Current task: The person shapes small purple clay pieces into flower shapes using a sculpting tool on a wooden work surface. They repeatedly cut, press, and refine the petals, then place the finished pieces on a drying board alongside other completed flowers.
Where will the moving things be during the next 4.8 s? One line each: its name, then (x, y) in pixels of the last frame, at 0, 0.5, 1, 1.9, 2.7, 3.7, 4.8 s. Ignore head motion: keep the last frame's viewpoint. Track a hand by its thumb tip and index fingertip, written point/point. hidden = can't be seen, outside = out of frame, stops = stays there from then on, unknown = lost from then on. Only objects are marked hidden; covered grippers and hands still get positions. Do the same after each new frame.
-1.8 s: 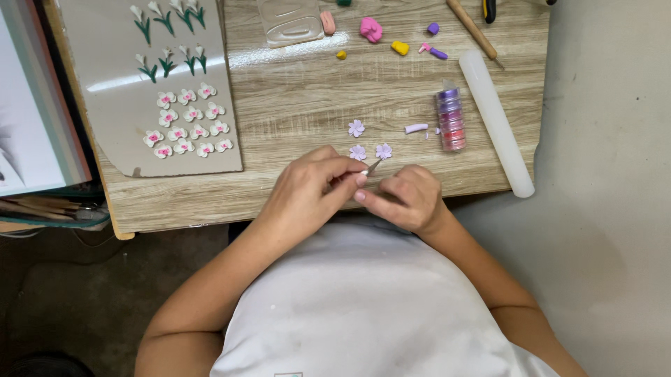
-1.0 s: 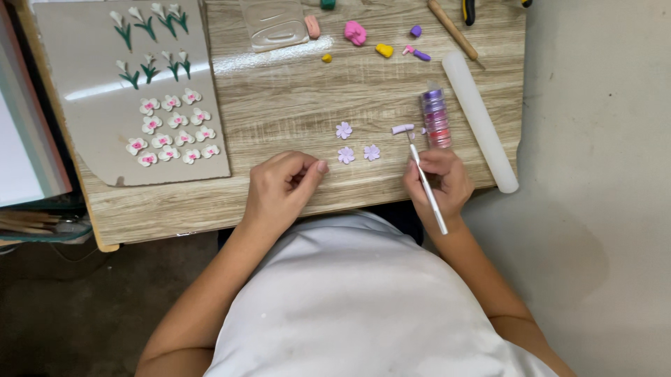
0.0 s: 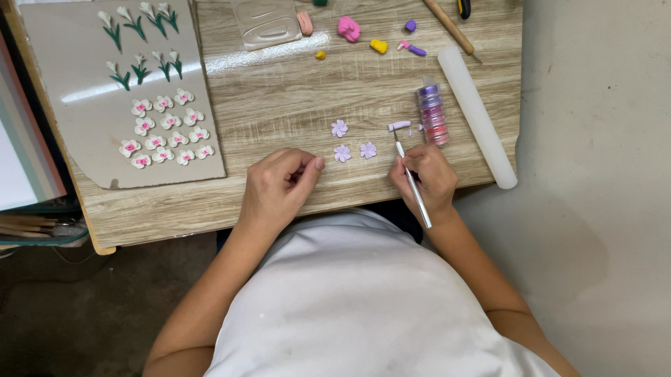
silver craft knife: (412, 181) (409, 181) (403, 182) (421, 181) (297, 70) (315, 68) (315, 68)
small lilac clay petal: hidden hidden hidden (373, 140) (334, 131) stops
left hand: (318, 160)/(315, 170) (319, 160)/(315, 169) (320, 160)/(317, 170) (349, 179)/(348, 172) (324, 113)/(319, 105) (330, 107)/(325, 102) (333, 108)/(324, 107)
right hand: (399, 157)/(403, 167) (396, 158)/(401, 168) (393, 158)/(397, 168) (393, 166)/(413, 168) (373, 184)/(388, 156) (363, 186)/(360, 172) (360, 186)/(356, 180)

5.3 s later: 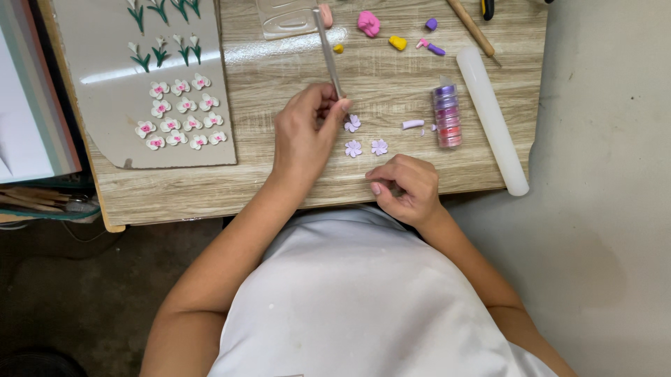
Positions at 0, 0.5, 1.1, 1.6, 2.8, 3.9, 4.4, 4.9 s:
silver craft knife: (329, 61) (420, 203) (442, 180) (439, 179) (430, 181) (412, 182) stops
left hand: (347, 101)/(337, 100) (377, 197)/(369, 187) (308, 144)/(318, 147) (308, 147)/(315, 155) stops
right hand: (370, 183)/(367, 178) (388, 195)/(376, 177) (424, 156)/(434, 154) (418, 156)/(434, 155) (418, 155)/(424, 165) (408, 157)/(409, 168) stops

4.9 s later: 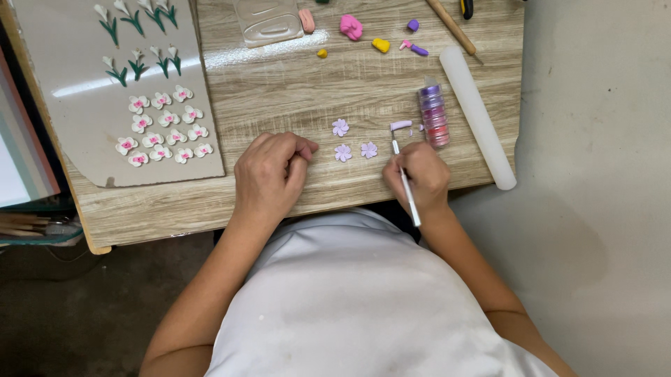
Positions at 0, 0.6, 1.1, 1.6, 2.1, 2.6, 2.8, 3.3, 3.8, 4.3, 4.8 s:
silver craft knife: (405, 180) (395, 175) (391, 177) (427, 171) (413, 181) (405, 181) (404, 180) (427, 168) (436, 136) (430, 132) (442, 133)
stack of purple and pink pigment jars: (433, 116) (433, 116) (433, 116) (433, 116) (433, 116) (433, 116) (433, 116) (433, 116) (428, 103) (430, 109) (430, 109)
small lilac clay petal: hidden hidden hidden hidden hidden hidden hidden (386, 124) (375, 113) (368, 118) (377, 123)
right hand: (398, 156)/(400, 167) (385, 160)/(390, 164) (383, 163)/(388, 168) (409, 152)/(420, 149) (401, 158)/(407, 169) (399, 159)/(402, 172) (398, 157)/(401, 170) (407, 150)/(417, 146) (415, 127)/(415, 121) (405, 128)/(408, 122) (420, 128)/(423, 121)

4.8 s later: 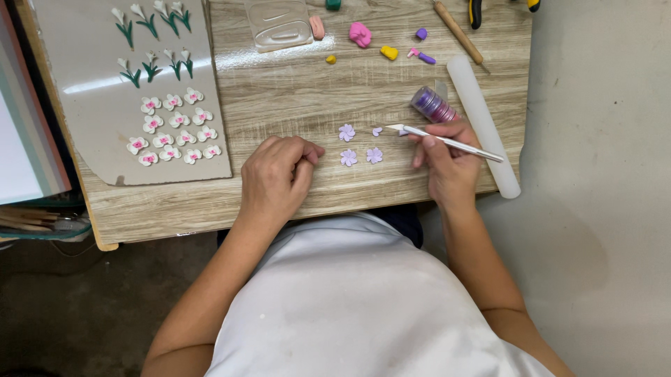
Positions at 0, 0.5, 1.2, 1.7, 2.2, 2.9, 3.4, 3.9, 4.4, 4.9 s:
silver craft knife: (448, 141) (423, 184) (413, 186) (410, 184) (450, 187) (450, 146) (409, 118) (379, 127) (460, 181) (450, 173)
stack of purple and pink pigment jars: (437, 110) (437, 110) (437, 110) (437, 110) (437, 110) (403, 117) (380, 101) (352, 117) (538, 73) (538, 73)
left hand: (304, 157)/(311, 167) (306, 157)/(311, 167) (306, 158)/(311, 167) (306, 158)/(311, 167) (307, 158)/(313, 168) (271, 182)/(280, 191) (201, 264)/(219, 260) (189, 268)/(208, 265) (295, 178)/(303, 186) (322, 147)/(329, 157)
right hand: (426, 135)/(429, 129) (407, 160)/(414, 173) (406, 162)/(410, 176) (403, 160)/(408, 177) (431, 164)/(446, 166) (409, 138)/(433, 135) (378, 110)/(398, 91) (350, 124)/(368, 98) (455, 164)/(457, 149) (432, 148)/(447, 154)

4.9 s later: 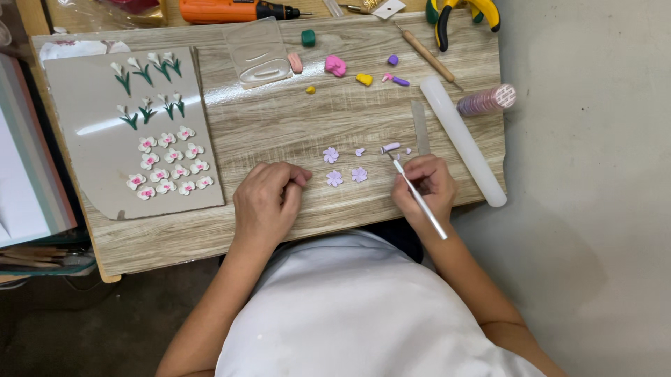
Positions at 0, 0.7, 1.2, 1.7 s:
silver craft knife: (416, 196) (407, 199) (401, 202) (404, 186)
small lilac clay petal: (383, 151) (379, 151) (372, 153) (370, 145)
right hand: (398, 174)/(412, 178) (390, 178)/(398, 186) (386, 180)/(393, 187) (388, 168)/(391, 168)

